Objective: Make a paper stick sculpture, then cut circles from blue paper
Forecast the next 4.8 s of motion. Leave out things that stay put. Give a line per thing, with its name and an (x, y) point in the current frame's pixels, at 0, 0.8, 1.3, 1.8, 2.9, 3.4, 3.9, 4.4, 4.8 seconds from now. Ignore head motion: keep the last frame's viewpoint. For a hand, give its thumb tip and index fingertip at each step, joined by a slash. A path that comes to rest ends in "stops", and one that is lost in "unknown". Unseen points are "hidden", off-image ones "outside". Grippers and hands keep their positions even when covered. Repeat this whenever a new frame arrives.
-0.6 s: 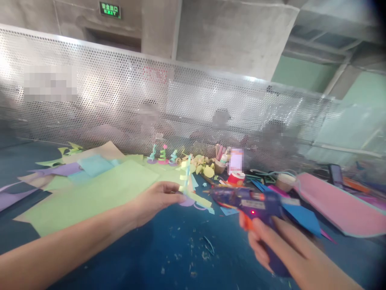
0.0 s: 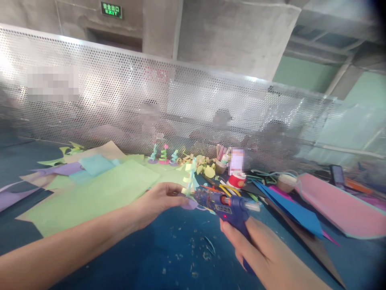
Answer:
paper spiral sculpture with purple base: (191, 184) (191, 184) (191, 183) (190, 183) (194, 189) (201, 208) (197, 209) (198, 198) (198, 198)
dark blue hot glue gun: (228, 211) (224, 209) (225, 210) (224, 210) (277, 239) (278, 240) (279, 241) (282, 242) (282, 242)
left hand: (192, 202)/(194, 201) (192, 202)/(194, 200) (192, 202)/(194, 201) (192, 201)/(194, 200) (195, 208)/(199, 202) (201, 234)/(206, 220) unknown
right hand: (232, 235)/(227, 238) (227, 230)/(219, 217) (227, 228)/(217, 213) (229, 228)/(218, 213) (268, 231)/(274, 232) (212, 210)/(207, 209) (206, 212)/(201, 211) (202, 207)/(197, 205) (199, 208)/(194, 208)

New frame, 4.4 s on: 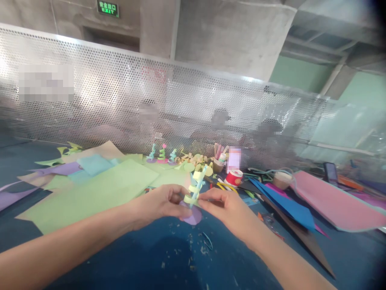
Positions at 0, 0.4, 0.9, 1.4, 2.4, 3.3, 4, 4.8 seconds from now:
paper spiral sculpture with purple base: (195, 194) (195, 194) (195, 194) (195, 186) (197, 188) (196, 192) (197, 192) (185, 175)
left hand: (194, 213)/(195, 204) (191, 212)/(193, 197) (193, 213)/(193, 197) (191, 200)/(193, 187) (189, 199)/(191, 189) (191, 200)/(191, 190) (194, 203)/(196, 193) (184, 189)/(179, 184)
right hand: (199, 202)/(194, 201) (196, 204)/(191, 203) (196, 204)/(192, 206) (193, 200)/(196, 201) (196, 202)/(195, 197) (197, 199)/(197, 193) (198, 201)/(198, 194) (208, 190)/(207, 191)

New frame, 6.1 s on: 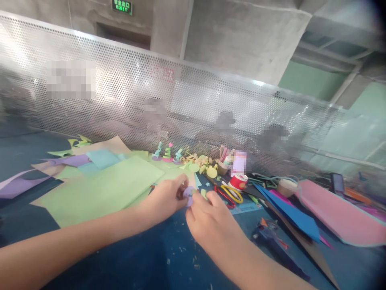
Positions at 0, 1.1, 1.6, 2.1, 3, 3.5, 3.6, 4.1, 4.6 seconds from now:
paper spiral sculpture with purple base: (191, 184) (197, 210) (201, 204) (198, 204) (195, 182) (207, 186) (207, 186) (210, 186) (201, 188)
right hand: (197, 212)/(193, 216) (202, 199)/(197, 197) (203, 201)/(199, 199) (205, 200)/(198, 199) (202, 196)/(201, 196) (203, 194)/(211, 203) (203, 194)/(213, 204) (203, 195)/(216, 205) (204, 198)/(209, 193)

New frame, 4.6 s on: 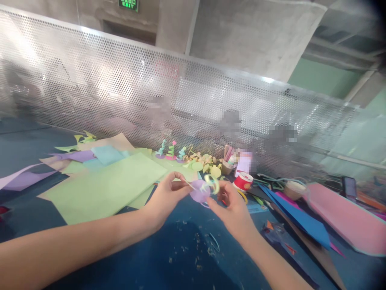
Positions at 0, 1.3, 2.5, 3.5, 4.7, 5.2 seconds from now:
paper spiral sculpture with purple base: (206, 187) (201, 200) (202, 212) (195, 183) (208, 201) (192, 186)
scissors with red and yellow handles: (234, 193) (234, 193) (234, 193) (234, 193) (234, 193) (226, 193)
left hand: (193, 187)/(187, 182) (198, 207)/(198, 198) (194, 208)/(197, 207) (189, 193)/(186, 179) (201, 211)/(200, 202) (191, 199)/(190, 190)
right hand: (209, 198)/(214, 192) (205, 203)/(203, 204) (202, 209)/(202, 213) (210, 200)/(212, 203) (206, 204)/(207, 201) (223, 191)/(224, 189)

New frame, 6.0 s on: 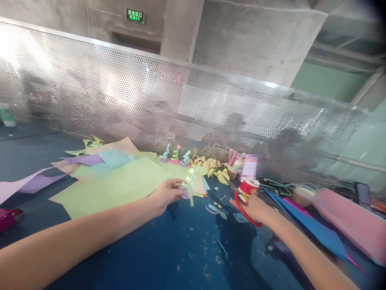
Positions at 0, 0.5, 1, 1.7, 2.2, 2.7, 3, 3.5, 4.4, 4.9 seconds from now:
paper spiral sculpture with purple base: (190, 180) (186, 168) (184, 156) (186, 161) (187, 162) (184, 172) (185, 172) (182, 162) stops
scissors with red and yellow handles: (241, 203) (236, 220) (220, 210) (215, 205) (224, 210) (228, 201) (225, 201) (211, 201) stops
left hand: (190, 193)/(188, 184) (189, 181)/(185, 179) (191, 173)/(187, 170) (195, 179)/(193, 175) (194, 178)/(190, 176) (183, 182)/(181, 171) (183, 183)/(182, 174) (185, 175)/(180, 172) (188, 176)/(186, 173) (189, 175)/(186, 173)
right hand: (233, 203)/(237, 205) (226, 218)/(224, 213) (209, 229)/(221, 208) (202, 217)/(217, 200) (213, 207)/(216, 210) (224, 197)/(229, 199) (225, 198)/(232, 204) (204, 210)/(211, 201) (199, 210)/(213, 196) (199, 210)/(214, 200)

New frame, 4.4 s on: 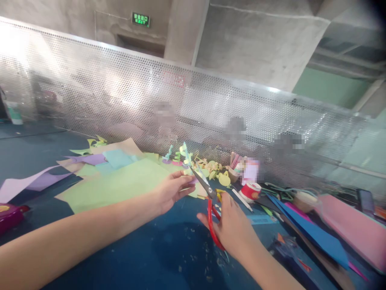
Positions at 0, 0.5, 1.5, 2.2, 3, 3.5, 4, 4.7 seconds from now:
paper spiral sculpture with purple base: (188, 163) (187, 162) (192, 179) (196, 187) (214, 216) (214, 212) (204, 203) (208, 208)
scissors with red and yellow handles: (212, 202) (212, 203) (231, 200) (237, 202) (247, 204) (247, 204) (247, 204) hidden
left hand: (192, 178)/(190, 175) (193, 177)/(190, 175) (195, 191)/(192, 186) (200, 199)/(195, 199) (202, 210)/(213, 202) (223, 208)/(225, 205) (215, 194)/(211, 195) (214, 199)/(215, 191)
right hand: (202, 212)/(216, 198) (203, 212)/(217, 203) (222, 194)/(226, 202) (220, 200)/(217, 199) (216, 217)/(213, 217) (215, 212)/(213, 214) (225, 209)/(220, 206) (222, 195)/(217, 191)

